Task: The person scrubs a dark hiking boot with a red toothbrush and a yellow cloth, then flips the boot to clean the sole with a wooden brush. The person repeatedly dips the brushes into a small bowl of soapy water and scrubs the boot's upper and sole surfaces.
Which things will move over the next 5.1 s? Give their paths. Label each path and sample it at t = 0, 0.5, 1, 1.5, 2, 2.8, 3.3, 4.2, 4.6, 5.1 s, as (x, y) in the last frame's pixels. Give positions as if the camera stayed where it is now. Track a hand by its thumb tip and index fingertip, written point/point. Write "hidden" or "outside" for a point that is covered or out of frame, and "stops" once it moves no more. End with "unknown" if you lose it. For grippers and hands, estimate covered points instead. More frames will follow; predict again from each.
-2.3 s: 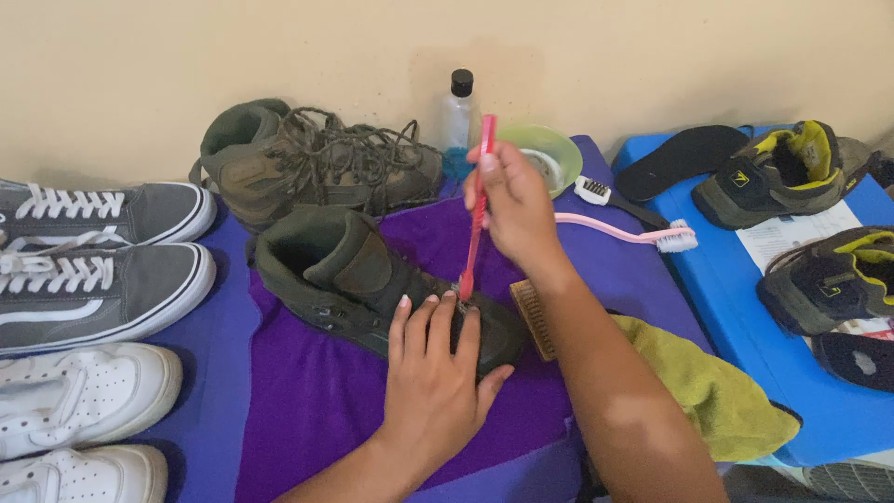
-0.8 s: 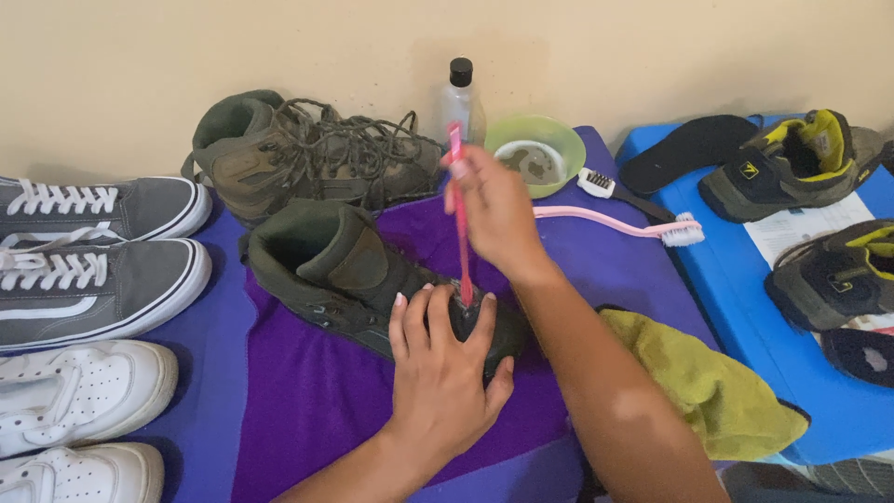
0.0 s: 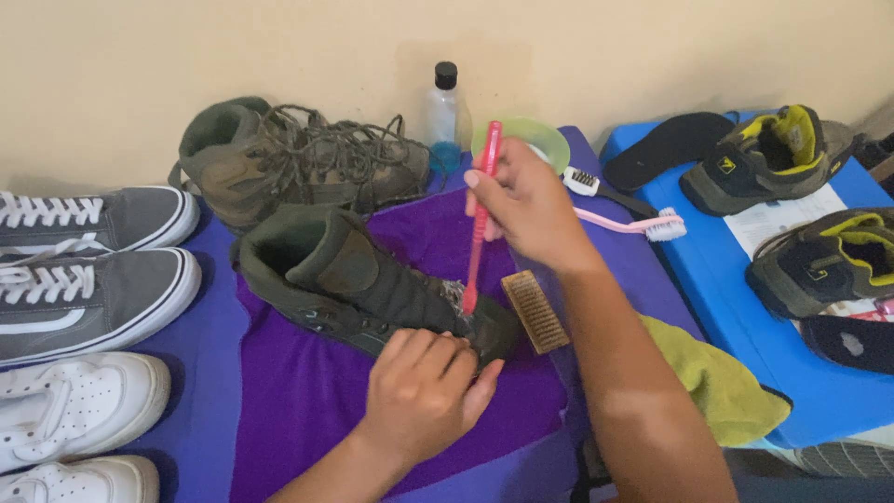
red toothbrush: (482, 217) (526, 245) (524, 248) (525, 249) (526, 264) (520, 258) (516, 244) (494, 256) (499, 250) (500, 248)
left hand: (505, 361)/(467, 371) (489, 363)/(465, 333) (491, 364)/(479, 347) (491, 363)/(483, 352) (493, 355)/(472, 337) (487, 349)/(470, 364) (493, 363)/(480, 357) (497, 362)/(476, 352) stops
right hand: (468, 175)/(478, 174) (530, 204)/(538, 213) (527, 208)/(536, 216) (528, 209)/(535, 215) (521, 225)/(528, 224) (522, 218)/(527, 225) (525, 205)/(527, 216) (497, 221)/(503, 219) (506, 213)/(508, 217) (510, 213)/(512, 212)

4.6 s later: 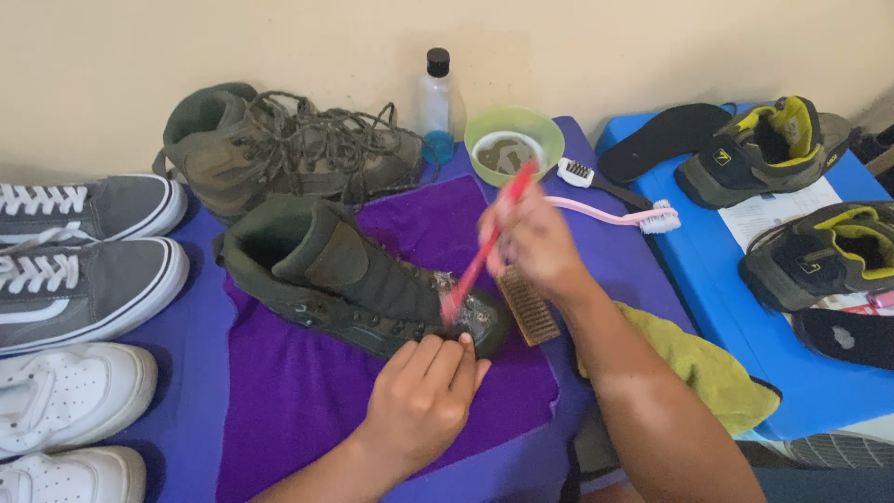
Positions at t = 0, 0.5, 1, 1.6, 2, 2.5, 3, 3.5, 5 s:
red toothbrush: (490, 242) (492, 239) (491, 242) (498, 237) (505, 233) (509, 232) (511, 230) (593, 190) (488, 252)
yellow and grey cloth: (691, 372) (691, 372) (691, 372) (691, 372) (691, 372) (691, 372) (691, 372) (691, 372) (662, 387)
left hand: (489, 356)/(467, 342) (490, 354)/(467, 344) (489, 354)/(469, 342) (488, 353)/(470, 342) (488, 351)/(468, 343) (487, 352)/(469, 343) (488, 353)/(472, 341) (486, 349)/(471, 343) (432, 315)/(436, 294)
right hand: (498, 204)/(501, 208) (502, 204)/(504, 202) (496, 208)/(503, 208) (505, 203)/(511, 201) (517, 195)/(518, 197) (522, 191)/(524, 200) (526, 192)/(526, 199) (609, 160)/(610, 167) (597, 360)/(611, 328)

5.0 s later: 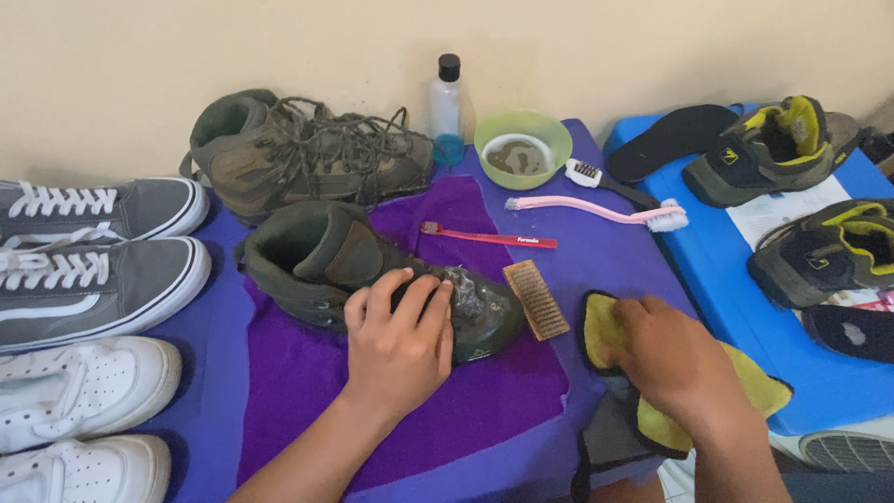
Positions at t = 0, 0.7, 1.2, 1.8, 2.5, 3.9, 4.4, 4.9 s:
yellow and grey cloth: (670, 380) (498, 322) (542, 328) (483, 311) (489, 308) (550, 291) (486, 312) (756, 306)
left hand: (445, 308)/(448, 287) (421, 299)/(436, 285) (423, 299)/(429, 293) (426, 309)/(424, 294) (423, 299)/(427, 299) (422, 291)/(426, 297) (429, 309)/(426, 304) (480, 343)/(480, 290)
right hand: (607, 356)/(620, 325) (471, 297)/(455, 266) (568, 321)/(598, 284) (461, 306)/(455, 290) (468, 300)/(446, 263) (504, 289)/(510, 275) (499, 284)/(481, 282) (809, 288)/(782, 282)

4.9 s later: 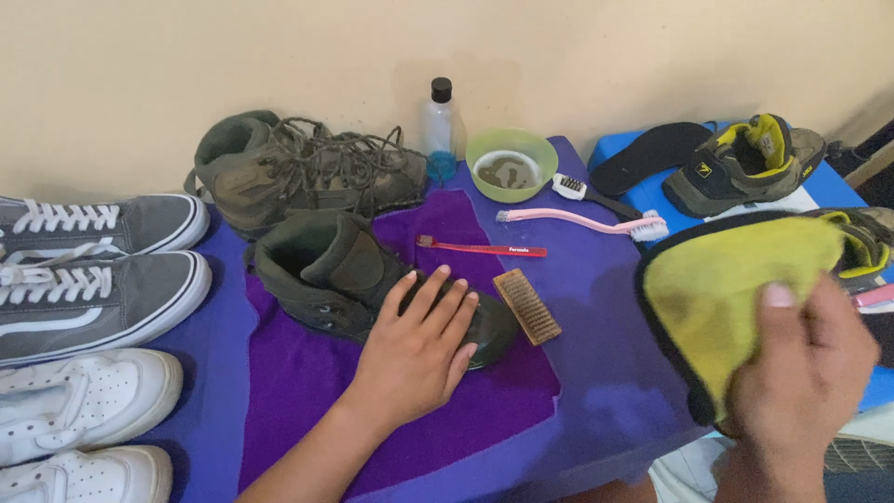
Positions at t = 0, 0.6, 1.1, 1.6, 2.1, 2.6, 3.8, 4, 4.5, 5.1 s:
dark unlaced hiking boot: (374, 289) (376, 290) (374, 288) (382, 295) (384, 295) (389, 253) (380, 280) (381, 280) (382, 271) (388, 256)
red toothbrush: (482, 249) (482, 249) (482, 249) (482, 249) (482, 249) hidden (482, 253) (490, 256) (588, 166) (549, 245)
yellow and grey cloth: (729, 307) (626, 377) stops
left hand: (476, 349)/(475, 297) (477, 348)/(472, 309) (478, 346)/(471, 307) (434, 310)/(441, 285) (328, 355)/(306, 272) (335, 256)/(295, 239) (341, 303)/(304, 301) (344, 306)/(309, 293) (338, 261)/(314, 228) (372, 261)/(314, 196)
right hand: (776, 291)/(753, 286) (517, 326)/(492, 308) (489, 324)/(472, 307) (554, 256)/(555, 257) (530, 280)/(544, 271) (532, 285)/(542, 273) (531, 264)/(515, 249) (534, 268)/(530, 262) (605, 221)/(604, 191) (592, 226)/(584, 222)

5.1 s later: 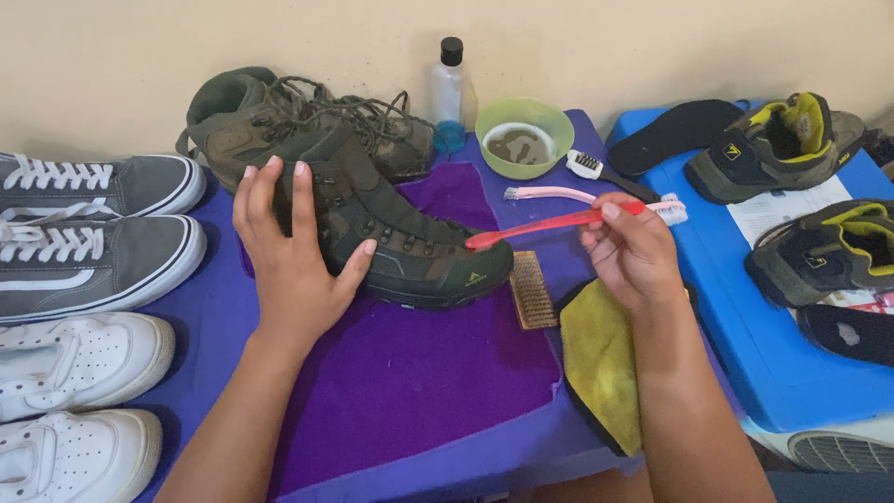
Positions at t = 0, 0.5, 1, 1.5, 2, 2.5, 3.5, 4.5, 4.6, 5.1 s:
dark unlaced hiking boot: (386, 229) (385, 230) (386, 230) (387, 230) (386, 230) (385, 231) (383, 231) (362, 230) (360, 228) (361, 245)
red toothbrush: (556, 224) (551, 239) (552, 234) (578, 222) (562, 229) (560, 232) (529, 248) (507, 243) stops
yellow and grey cloth: (615, 363) (615, 363) (615, 363) (615, 363) (615, 363) (615, 363) (615, 363) (471, 319) (465, 322) (481, 301)
left hand: (368, 235)/(305, 162) (369, 235)/(303, 161) (369, 236)/(304, 162) (370, 236)/(306, 162) (369, 236)/(306, 162) (371, 238)/(307, 163) (369, 241)/(305, 171) (370, 245)/(305, 180) (367, 249)/(301, 177) (354, 261)/(290, 194)
right hand: (605, 206)/(597, 201) (612, 202)/(582, 212) (617, 202)/(586, 210) (647, 191)/(614, 200) (622, 196)/(594, 204) (613, 197)/(590, 207) (567, 249)/(571, 244) (463, 313)/(459, 258) (471, 315)/(459, 280) (522, 300)/(520, 273)

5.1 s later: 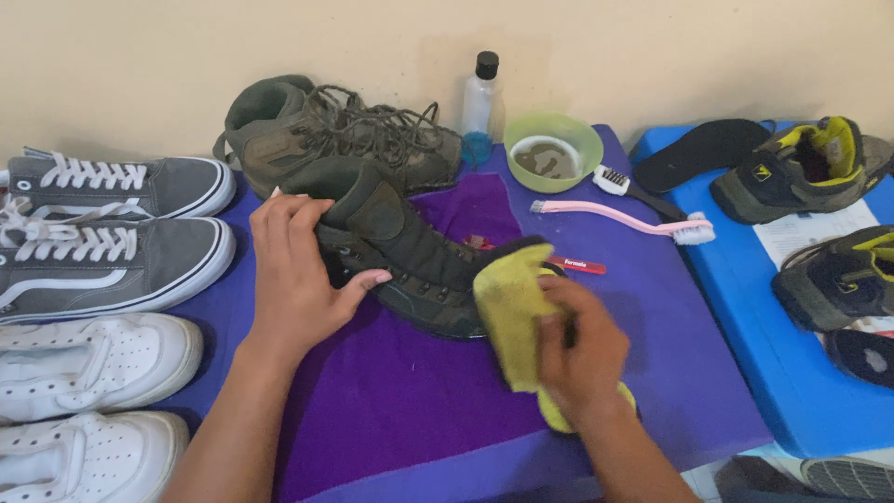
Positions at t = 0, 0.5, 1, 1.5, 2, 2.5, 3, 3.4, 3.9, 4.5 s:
dark unlaced hiking boot: (395, 256) (394, 254) (396, 260) (394, 264) (397, 266) (388, 266) (393, 259) (480, 247) (550, 253) (531, 271)
yellow and grey cloth: (531, 321) (533, 347) (540, 333) (757, 392) (689, 396) stops
wooden brush: (556, 306) (556, 306) (556, 306) (556, 306) (558, 298) (610, 230) (584, 234) hidden hidden hidden
purple cloth: (419, 352) (419, 352) (419, 352) (419, 352) (419, 352) (419, 352) (419, 352) (419, 352) (413, 361) (414, 333)
left hand: (389, 272)/(330, 204) (387, 273)/(330, 211) (380, 270)/(333, 217) (354, 265)/(317, 232) (344, 275)/(291, 250) (307, 238)/(239, 206) (345, 170)/(337, 190) (408, 185)/(383, 186) (337, 229)/(325, 247) (402, 379)/(386, 389)
right hand: (550, 317)/(549, 290) (542, 336)/(489, 284) (536, 298)/(528, 278) (839, 329)/(884, 320) (533, 320)/(574, 302) (613, 248)/(622, 220) (593, 250)/(564, 207) (626, 228)/(568, 187) (698, 201)/(638, 172) (651, 208)/(607, 186)

